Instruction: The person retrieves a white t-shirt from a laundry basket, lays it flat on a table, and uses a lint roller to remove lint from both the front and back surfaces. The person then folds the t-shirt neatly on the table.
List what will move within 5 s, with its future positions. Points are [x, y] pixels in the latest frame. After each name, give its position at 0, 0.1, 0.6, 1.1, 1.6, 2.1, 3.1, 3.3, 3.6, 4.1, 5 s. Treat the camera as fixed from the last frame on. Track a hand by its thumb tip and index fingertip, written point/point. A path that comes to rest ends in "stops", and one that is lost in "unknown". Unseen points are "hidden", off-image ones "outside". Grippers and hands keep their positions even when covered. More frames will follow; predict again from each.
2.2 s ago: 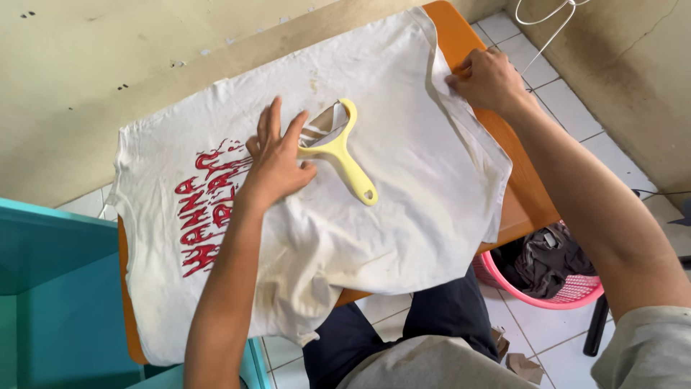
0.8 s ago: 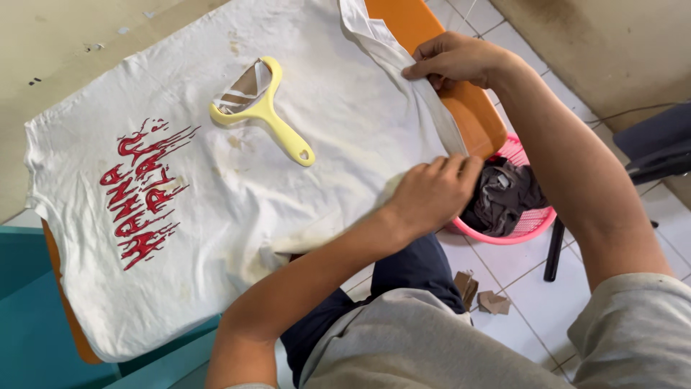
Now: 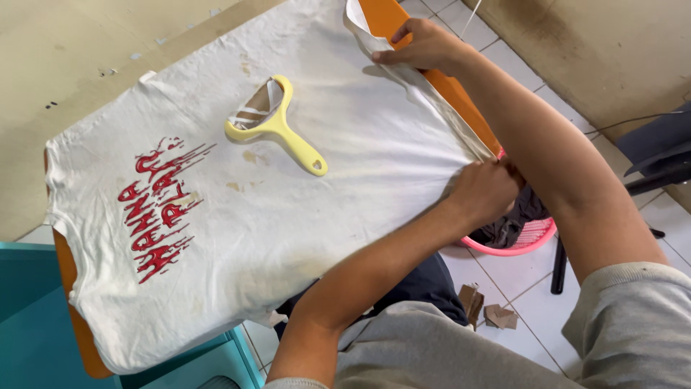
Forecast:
white t-shirt with red lettering: [259, 178] [261, 177] [268, 178] [275, 185] [271, 185] [277, 184] [328, 158] [328, 158] [330, 152] [284, 156] [284, 156]
yellow lint roller: [275, 123] [275, 123] [275, 123] [275, 123] [275, 123] [275, 123] [275, 123] [275, 123] [275, 123] [275, 123] [186, 132]
left hand: [505, 188]/[513, 178] [510, 191]/[515, 181] [521, 212]/[517, 204] [535, 220]/[529, 212] [536, 221]/[534, 217] [345, 15]/[343, 13] outside outside outside [249, 43]/[240, 29] [136, 188]/[110, 179]
right hand: [378, 60]/[398, 42] [374, 61]/[392, 36] [368, 42]/[384, 31] [351, 6]/outside outside outside [496, 185]/[519, 163] [506, 211]/[524, 187] [518, 204]/[527, 202] [409, 115]/[414, 96] [224, 133]/[212, 106]

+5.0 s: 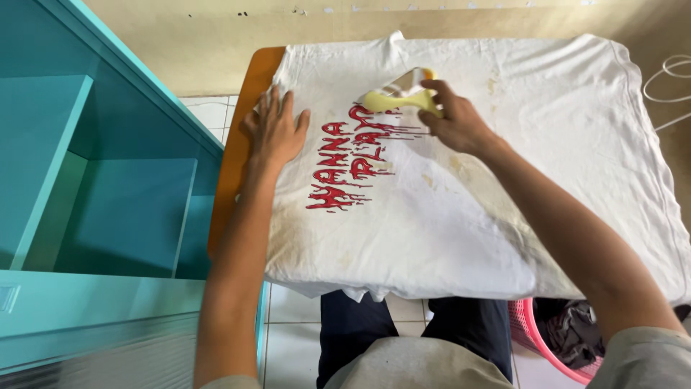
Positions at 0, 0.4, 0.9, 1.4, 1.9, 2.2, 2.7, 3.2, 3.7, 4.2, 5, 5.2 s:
white t-shirt with red lettering: [459, 173] [459, 173] [459, 158] [468, 156] [468, 160] [466, 152] [464, 158] [472, 155] [466, 154] [472, 152] [463, 153] [460, 157]
yellow lint roller: [410, 97] [349, 56] [379, 86] [328, 74] [445, 88] [340, 62] [403, 93] [348, 68] [410, 135] [380, 72] [400, 37] [412, 56]
left hand: [308, 110]/[291, 90] [297, 101]/[286, 82] [285, 106]/[273, 91] [276, 104]/[270, 103] [273, 100]/[264, 101] [273, 90]/[259, 93] [281, 96]/[267, 89] [306, 89]/[305, 71] [321, 99]/[308, 78] [319, 99]/[305, 78] [322, 97]/[303, 76] [316, 97]/[294, 74]
right hand: [421, 113]/[425, 83] [361, 78]/[358, 49] [402, 104]/[393, 72] [345, 87]/[344, 66] [466, 103]/[465, 84] [353, 78]/[353, 60] [424, 118]/[422, 91] [357, 94]/[363, 65] [419, 174]/[427, 141] [387, 95]/[389, 70] [402, 69]/[414, 41] [417, 74]/[427, 48]

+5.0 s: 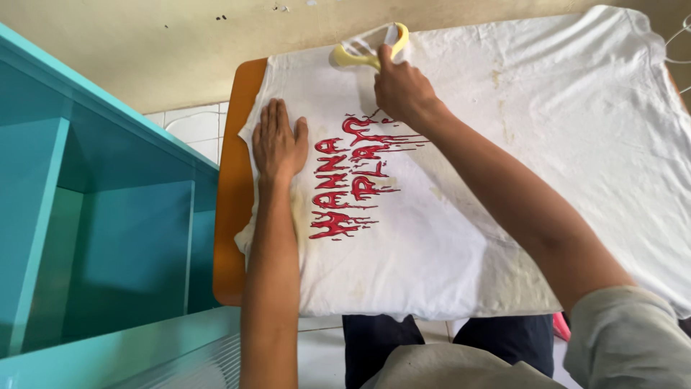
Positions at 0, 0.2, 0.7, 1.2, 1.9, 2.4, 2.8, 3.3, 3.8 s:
white t-shirt with red lettering: [453, 171] [449, 175] [432, 183] [420, 178] [429, 167] [422, 157] [422, 170] [431, 173] [434, 169]
yellow lint roller: [374, 54] [386, 77] [404, 92] [545, 62] [587, 74] [603, 29] [591, 51] [571, 33] [391, 65]
left hand: [301, 121]/[279, 101] [295, 123]/[269, 101] [270, 128]/[247, 102] [300, 138]/[278, 113] [304, 154]/[276, 130] [296, 93]/[275, 73] [290, 94]/[267, 75] [271, 104]/[246, 87] [306, 117]/[287, 93]
right hand: [381, 82]/[389, 52] [396, 90]/[403, 62] [411, 110]/[418, 83] [541, 99]/[583, 42] [581, 110]/[621, 62] [596, 63]/[635, 19] [592, 81]/[636, 37] [564, 69]/[603, 20] [401, 89]/[406, 50]

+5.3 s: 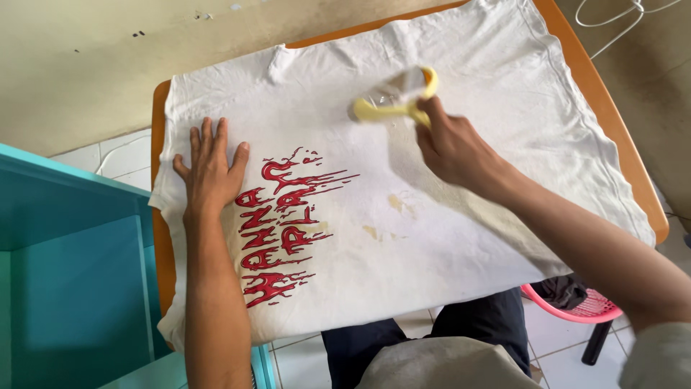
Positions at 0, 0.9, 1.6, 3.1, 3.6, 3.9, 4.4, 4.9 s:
yellow lint roller: [403, 102] [499, 86] [528, 76] [404, 4] [445, 54] outside [327, 101] [352, 102]
left hand: [246, 146]/[222, 119] [245, 146]/[223, 119] [243, 147]/[220, 121] [238, 151]/[216, 127] [238, 150]/[217, 126] [238, 153]/[218, 129] [225, 152]/[209, 133] [156, 186]/[156, 185]
right hand: [421, 126]/[419, 110] [515, 107]/[519, 104] [545, 102]/[553, 90] [420, 30]/[426, 10] [462, 81]/[469, 69] [441, 10]/outside [349, 121]/[350, 102] [378, 118]/[381, 88]

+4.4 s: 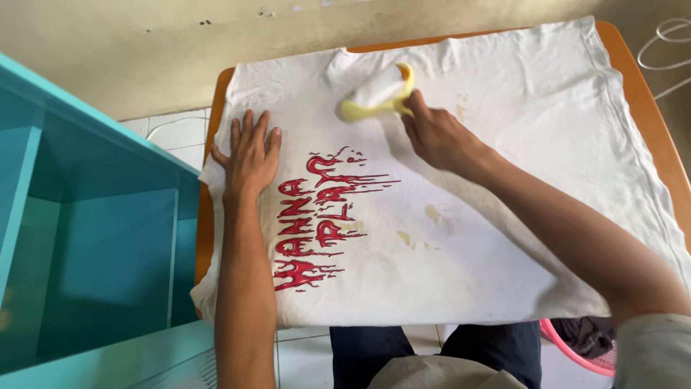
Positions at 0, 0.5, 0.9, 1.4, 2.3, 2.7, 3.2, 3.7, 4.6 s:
white t-shirt with red lettering: [426, 189] [419, 189] [425, 194] [420, 197] [429, 188] [418, 187] [407, 186] [405, 177] [412, 185]
yellow lint roller: [384, 97] [406, 102] [354, 125] [249, 130] [319, 150] [545, 100] [517, 104] [576, 79] [454, 33]
left hand: [275, 134]/[263, 114] [207, 156]/[204, 156] [206, 159]/[207, 157] [205, 170]/[207, 165] [282, 133]/[278, 109] [297, 137]/[274, 105] [328, 128]/[323, 99] [383, 119]/[374, 91] [393, 127]/[385, 99]
right hand: [402, 120]/[406, 101] [430, 120]/[436, 93] [384, 135]/[373, 107] [275, 133]/[260, 113] [358, 142]/[332, 131] [579, 101]/[564, 86] [564, 91]/[544, 80] [616, 82]/[602, 64] [461, 51]/[466, 39]

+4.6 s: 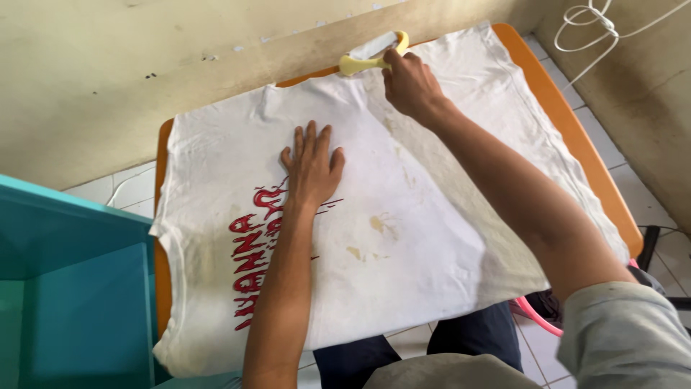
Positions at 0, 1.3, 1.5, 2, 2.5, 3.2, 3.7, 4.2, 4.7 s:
yellow lint roller: [376, 56] [298, 102] [289, 87] [448, 104] [467, 64] [455, 34] [511, 89] [472, 21] [397, 230]
left hand: [340, 153]/[327, 128] [263, 157]/[253, 135] [261, 155]/[254, 135] [315, 138]/[306, 122] [334, 146]/[319, 120] [334, 147]/[319, 122] [337, 148]/[322, 123] [334, 150]/[320, 125] [321, 145]/[315, 125]
right hand: [385, 71]/[388, 59] [305, 128]/[298, 105] [298, 111]/[292, 88] [459, 127]/[460, 111] [491, 81]/[488, 62] [471, 46]/[470, 29] [526, 115]/[526, 93] [481, 38]/[485, 18] [421, 249]/[394, 215]

